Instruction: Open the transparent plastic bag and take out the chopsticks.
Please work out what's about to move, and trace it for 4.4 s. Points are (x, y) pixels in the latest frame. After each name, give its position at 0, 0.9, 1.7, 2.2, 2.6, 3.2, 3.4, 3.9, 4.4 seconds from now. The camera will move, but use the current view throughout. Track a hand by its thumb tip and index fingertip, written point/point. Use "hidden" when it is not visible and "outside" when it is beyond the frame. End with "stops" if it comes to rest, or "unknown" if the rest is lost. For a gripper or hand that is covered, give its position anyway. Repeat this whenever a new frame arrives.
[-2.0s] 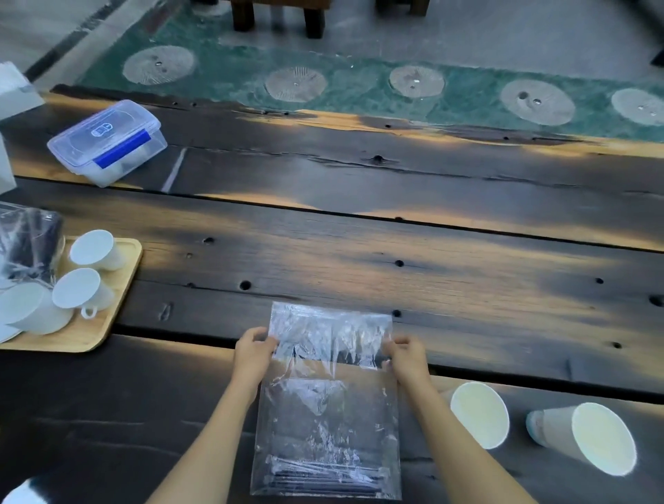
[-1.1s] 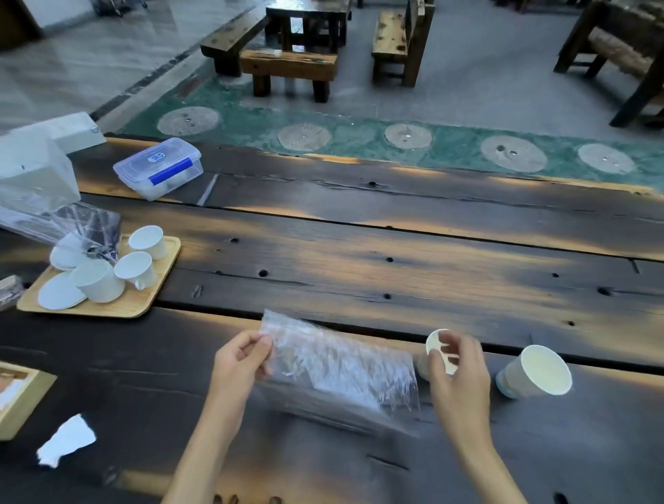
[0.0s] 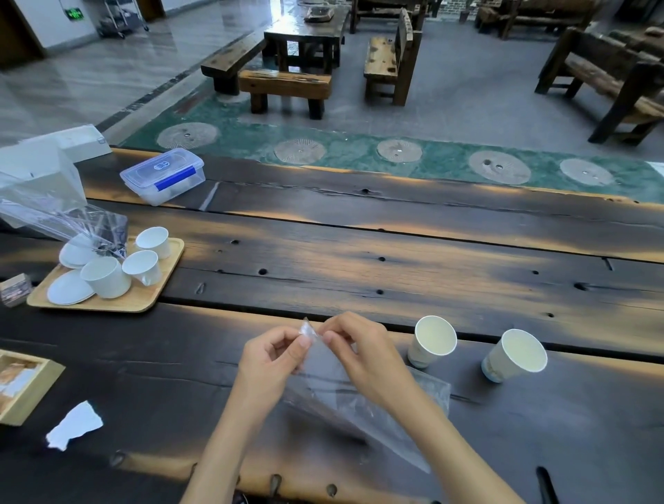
transparent plastic bag: (358, 400) (358, 382) (358, 376) (354, 365) (364, 340) (354, 331) (345, 326) (344, 340) (363, 338)
bunch of plastic-wrapped chopsticks: hidden hidden hidden hidden (279, 367) (257, 346) (251, 342) (260, 339) (282, 342)
bunch of bare black chopsticks: hidden hidden hidden hidden (275, 359) (252, 339) (245, 336) (254, 335) (274, 337)
left hand: (308, 336)/(314, 345) (309, 321)/(310, 341) (291, 308)/(294, 327) (262, 338)/(255, 328) (285, 359)/(298, 359) (269, 344)/(271, 345) (264, 342)/(266, 339) (278, 341)/(276, 340) (292, 336)/(294, 350)
right hand: (323, 332)/(322, 337) (354, 340)/(350, 336) (391, 353)/(389, 332) (323, 314)/(329, 316) (416, 258)/(415, 263) (473, 282)/(454, 276) (445, 280)/(441, 273) (440, 291)/(448, 300) (472, 310)/(466, 311)

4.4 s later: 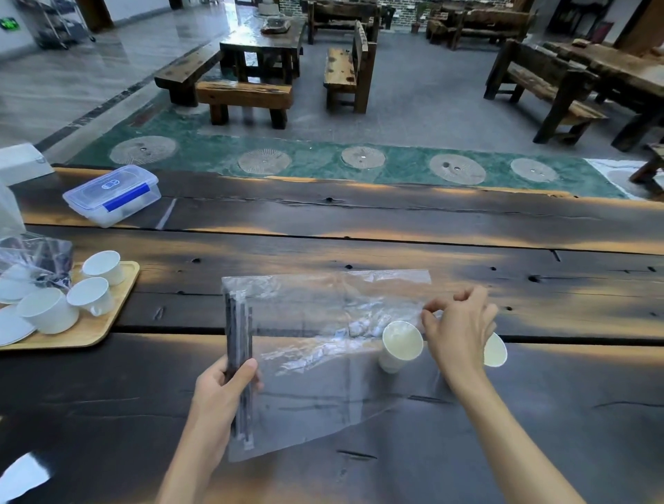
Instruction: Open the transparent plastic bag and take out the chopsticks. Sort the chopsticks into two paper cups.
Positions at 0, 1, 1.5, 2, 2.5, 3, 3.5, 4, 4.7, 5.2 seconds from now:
transparent plastic bag: (327, 353) (346, 377) (392, 416) (367, 412) (350, 402) (286, 399) (212, 397) (222, 384) stops
bunch of plastic-wrapped chopsticks: (243, 366) (250, 378) (295, 386) (335, 401) (348, 381) (370, 336) (353, 371) (350, 404) stops
bunch of bare black chopsticks: (234, 362) (244, 378) (289, 388) (330, 410) (336, 383) (347, 329) (328, 342) (330, 360) (343, 340) (343, 340)
left hand: (254, 359)/(257, 373) (251, 367)/(258, 365) (290, 358)/(299, 365) (279, 363)/(286, 370) (252, 348)/(267, 356) (225, 406)/(231, 408) (179, 447)/(182, 456) outside (329, 402)/(325, 402) (332, 407)/(329, 408)
right hand: (431, 314)/(426, 315) (435, 320)/(407, 340) (320, 373)/(308, 356) (326, 360)/(324, 365) (334, 352)/(325, 360) (368, 308)/(368, 314) (346, 347)/(345, 346) (344, 385)/(344, 380) (375, 413)/(374, 412) (372, 413)/(375, 410)

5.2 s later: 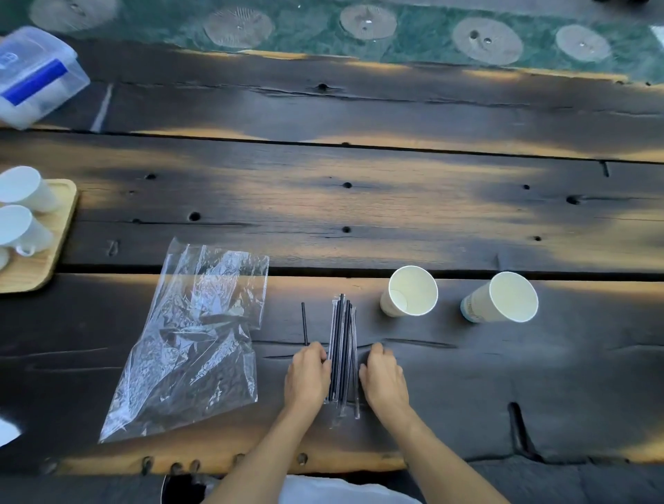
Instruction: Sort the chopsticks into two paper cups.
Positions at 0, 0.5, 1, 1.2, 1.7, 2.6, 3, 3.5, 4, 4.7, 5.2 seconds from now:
bunch of plastic-wrapped chopsticks: (345, 353) (349, 353) (343, 354) (343, 353) (346, 352) (328, 343) (324, 344) (335, 339) (339, 362) (374, 359) (595, 321)
left hand: (326, 358)/(323, 359) (324, 363)/(322, 366) (306, 361)/(305, 366) (315, 357)/(315, 353) (333, 350)/(329, 353) (312, 350)/(314, 352) (314, 345)/(324, 351) (334, 344)/(350, 348) (339, 362)/(346, 377) (357, 383)/(367, 403) (348, 373)/(358, 374)
right hand: (371, 364)/(374, 359) (372, 366)/(369, 359) (365, 354)/(370, 358) (370, 347)/(370, 348) (362, 353)/(367, 358) (356, 346)/(357, 344) (341, 343)/(345, 347) (337, 327)/(331, 341) (335, 332)/(323, 322) (384, 348)/(375, 335) (605, 315)/(607, 313)

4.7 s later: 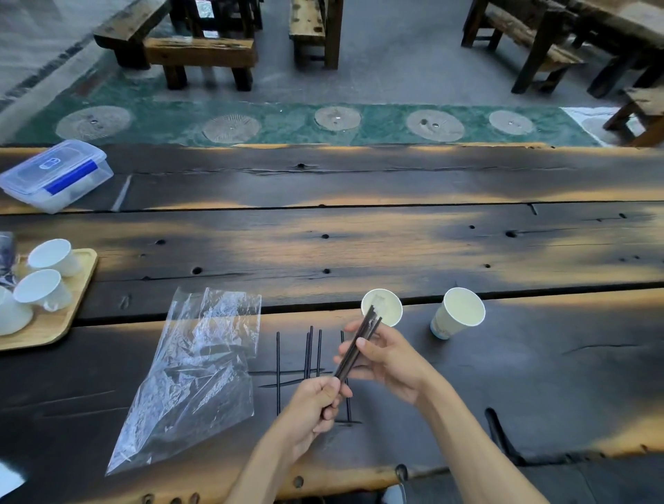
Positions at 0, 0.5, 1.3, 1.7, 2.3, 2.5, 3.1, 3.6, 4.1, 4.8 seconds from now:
bunch of plastic-wrapped chopsticks: (351, 358) (508, 305) (477, 316) stops
bunch of bare black chopsticks: (309, 364) (309, 364) (309, 364) (311, 375) (306, 372) (307, 373) (308, 374) (325, 356) (338, 354) (410, 295)
left hand: (338, 382)/(348, 397) (332, 380)/(342, 382) (308, 380)/(315, 378) (296, 372)/(287, 362) (305, 371)/(303, 366) (307, 372)/(308, 374) (309, 366)/(316, 374) (319, 375)/(337, 383) (323, 385)/(335, 392) (316, 395)/(323, 393)
right hand: (355, 343)/(348, 335) (516, 299)/(514, 296) (537, 302)/(530, 297) (361, 369)/(356, 362) (313, 377)/(307, 384) (313, 375)/(308, 377) (302, 347)/(299, 346) (317, 320)/(313, 328) (335, 343)/(330, 337) (415, 291)/(412, 285)

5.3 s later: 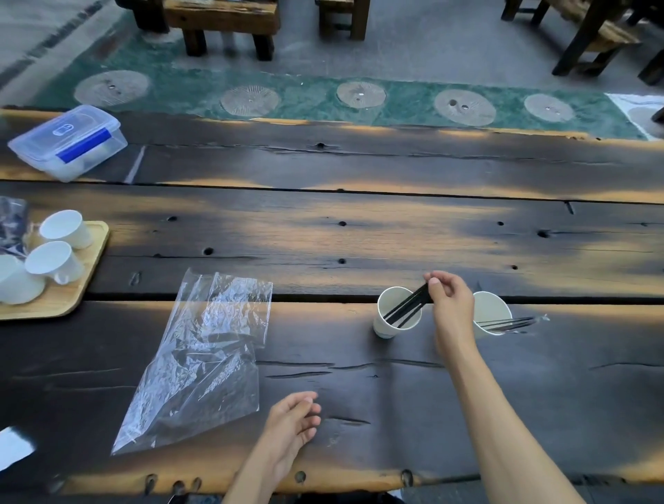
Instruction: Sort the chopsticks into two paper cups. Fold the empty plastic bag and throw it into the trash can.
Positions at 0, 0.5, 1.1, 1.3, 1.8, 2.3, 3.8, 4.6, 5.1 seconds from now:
transparent plastic bag: (205, 358) (205, 358) (235, 365) (243, 357) (292, 337) (315, 347) (290, 348) (281, 358) (280, 365)
left hand: (311, 404)/(319, 401) (244, 402)/(250, 403) (263, 445)/(272, 444) (275, 424)/(279, 433) (246, 409)/(246, 415) (258, 309)/(257, 314) (239, 289)/(240, 280) (216, 339)/(214, 334) (192, 401)/(203, 384)
right hand: (433, 283)/(428, 274) (295, 347)/(290, 343) (294, 323)/(288, 323) (293, 357)/(297, 356) (309, 362)/(302, 358) (284, 472)/(273, 444) (342, 291)/(339, 284) (334, 328)/(335, 323) (360, 388)/(348, 372)

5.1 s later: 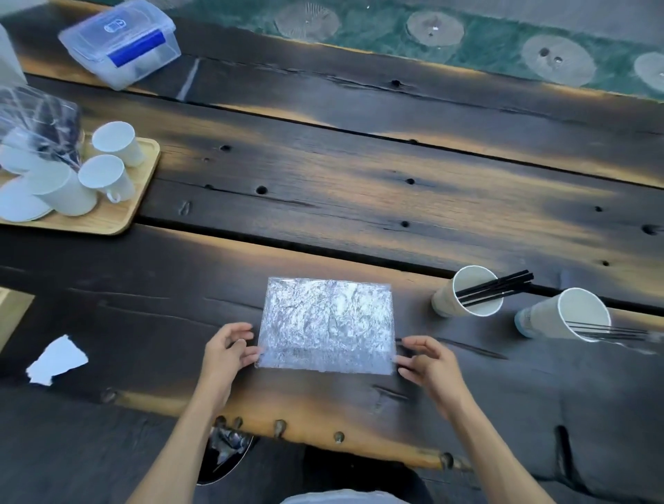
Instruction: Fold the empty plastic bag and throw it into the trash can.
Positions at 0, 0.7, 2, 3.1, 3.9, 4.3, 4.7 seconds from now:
transparent plastic bag: (328, 325) (324, 326) (346, 329) (335, 338) (330, 342) (293, 397) (209, 499)
left hand: (239, 345)/(251, 331) (282, 357)/(286, 356) (348, 353)/(347, 314) (311, 316)/(314, 292) (302, 316)/(295, 284) (249, 383)/(245, 394) outside
right hand: (413, 366)/(403, 347) (391, 364)/(379, 361) (401, 322)/(402, 310) (388, 362)/(381, 361) (340, 326)/(345, 326) (310, 349)/(321, 355) (226, 440)/(226, 434)

